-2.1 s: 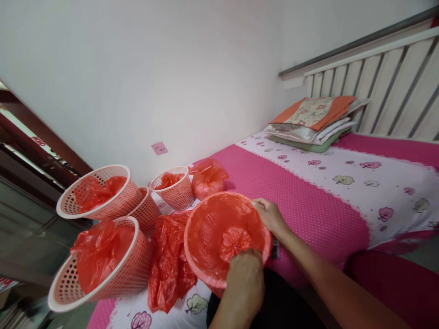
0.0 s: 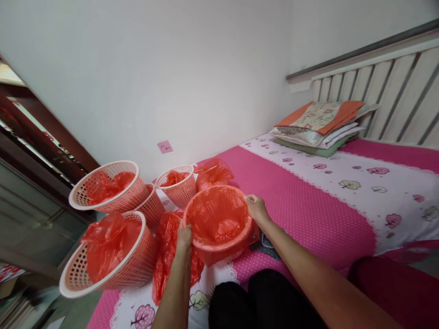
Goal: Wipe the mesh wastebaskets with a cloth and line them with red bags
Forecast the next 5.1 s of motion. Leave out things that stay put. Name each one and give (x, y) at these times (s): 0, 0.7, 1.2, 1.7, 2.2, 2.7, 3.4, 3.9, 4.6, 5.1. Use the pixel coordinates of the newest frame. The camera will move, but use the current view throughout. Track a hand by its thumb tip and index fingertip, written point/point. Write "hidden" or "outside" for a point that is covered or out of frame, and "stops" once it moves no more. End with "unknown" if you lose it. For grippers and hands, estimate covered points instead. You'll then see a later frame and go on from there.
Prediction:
pink mesh wastebasket lined with a red bag: (219, 225) (224, 228) (223, 228) (230, 244) (231, 243) (232, 253) (233, 263) (238, 269) (238, 267) (233, 259)
left hand: (196, 226)/(193, 215) (191, 221)/(191, 217) (233, 304)/(232, 305) unknown
right hand: (245, 197)/(244, 201) (254, 204)/(252, 207) (253, 208)/(252, 210) (264, 224)/(262, 225) (265, 223)/(262, 223) (266, 226)/(262, 226) (265, 233)/(266, 234) (225, 208)/(224, 204) (243, 203)/(244, 200) (245, 213)/(245, 210)

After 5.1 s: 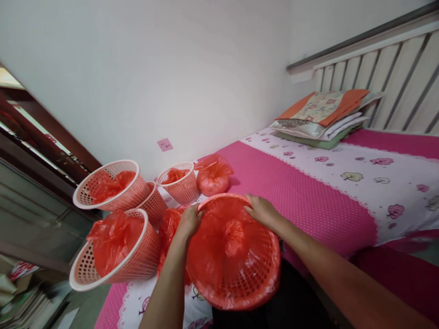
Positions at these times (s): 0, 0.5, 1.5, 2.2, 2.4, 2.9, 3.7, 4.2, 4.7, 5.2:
pink mesh wastebasket lined with a red bag: (233, 251) (225, 242) (216, 219) (212, 214) (215, 215) (214, 217) (213, 215) stops
left hand: (203, 211)/(207, 213) (202, 204)/(204, 206) (183, 238)/(181, 233) (227, 234)/(228, 229) (227, 232)/(227, 237) (205, 244)/(202, 228) (222, 241)/(220, 229) (214, 232)/(217, 239) (223, 236)/(223, 220) (212, 230)/(213, 237)
right hand: (245, 207)/(244, 204) (259, 212)/(264, 218) (239, 195)/(244, 202) (234, 231)/(228, 226) (227, 233)/(232, 236) (230, 227)/(232, 235) (226, 226)/(230, 232) (239, 218)/(230, 217) (229, 227)/(228, 229) (237, 218)/(233, 220)

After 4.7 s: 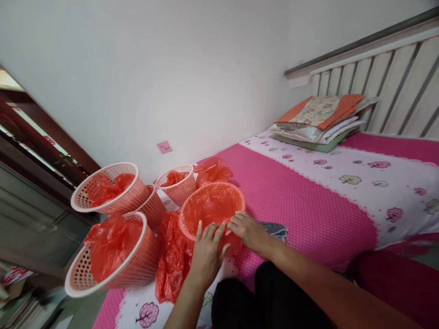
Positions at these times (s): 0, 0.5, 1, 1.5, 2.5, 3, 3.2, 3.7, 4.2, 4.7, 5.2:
left hand: (223, 240)/(223, 224) (212, 234)/(213, 241) (214, 231)/(218, 232) (208, 232)/(211, 230) (209, 230)/(211, 235) (202, 234)/(201, 223) (195, 245)/(194, 240) (198, 238)/(199, 240) (205, 246)/(205, 247) (211, 232)/(211, 222) (209, 228)/(213, 235)
right hand: (229, 231)/(228, 233) (237, 221)/(233, 223) (226, 228)/(219, 221) (231, 220)/(227, 223) (231, 218)/(231, 222) (228, 213)/(232, 220) (229, 214)/(233, 221) (227, 217)/(231, 224) (227, 216)/(231, 223) (222, 224)/(221, 226) (216, 230)/(216, 234)

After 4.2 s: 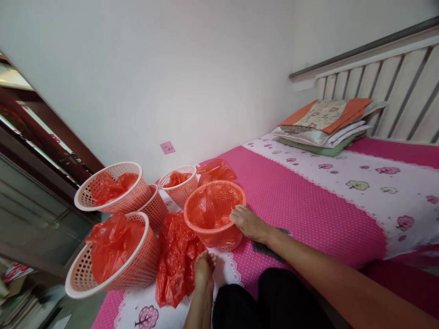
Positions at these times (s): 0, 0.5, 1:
left hand: (207, 249)/(207, 250) (215, 234)/(214, 224) (213, 230)/(216, 238)
right hand: (231, 219)/(234, 226) (226, 226)/(225, 229) (220, 233)/(219, 236)

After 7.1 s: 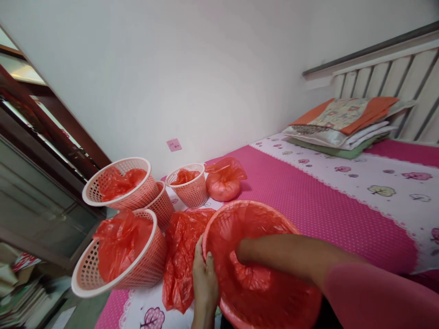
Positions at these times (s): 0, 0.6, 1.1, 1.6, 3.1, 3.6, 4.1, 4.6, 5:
pink mesh wastebasket lined with a red bag: (261, 270) (248, 261) (238, 237) (237, 235) (242, 236) (242, 237) (242, 236) stops
left hand: (208, 250)/(202, 235) (203, 244)/(202, 231) (202, 231)/(201, 221) (209, 192)/(207, 188) (219, 198)/(212, 200) (219, 199)/(212, 201) (218, 203)/(212, 200) stops

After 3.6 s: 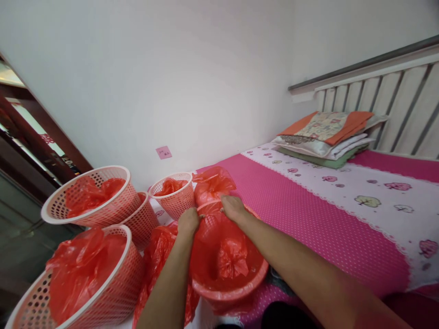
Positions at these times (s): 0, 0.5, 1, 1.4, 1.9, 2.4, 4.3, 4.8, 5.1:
pink mesh wastebasket lined with a red bag: (229, 257) (229, 256) (229, 256) (227, 253) (225, 252) (222, 252) (218, 261) (218, 255) (217, 258)
left hand: (205, 213)/(198, 215) (204, 217)/(198, 214) (203, 218)/(198, 215) (200, 219)/(195, 216) (201, 219)/(195, 216) (193, 207)/(186, 202) outside unknown
right hand: (221, 208)/(223, 202) (224, 207)/(223, 202) (220, 210)/(220, 201) (231, 192)/(231, 189) (250, 217)/(237, 208) (251, 217)/(240, 210) (257, 265)/(259, 270) (254, 258)/(255, 261) (251, 258)/(252, 261)

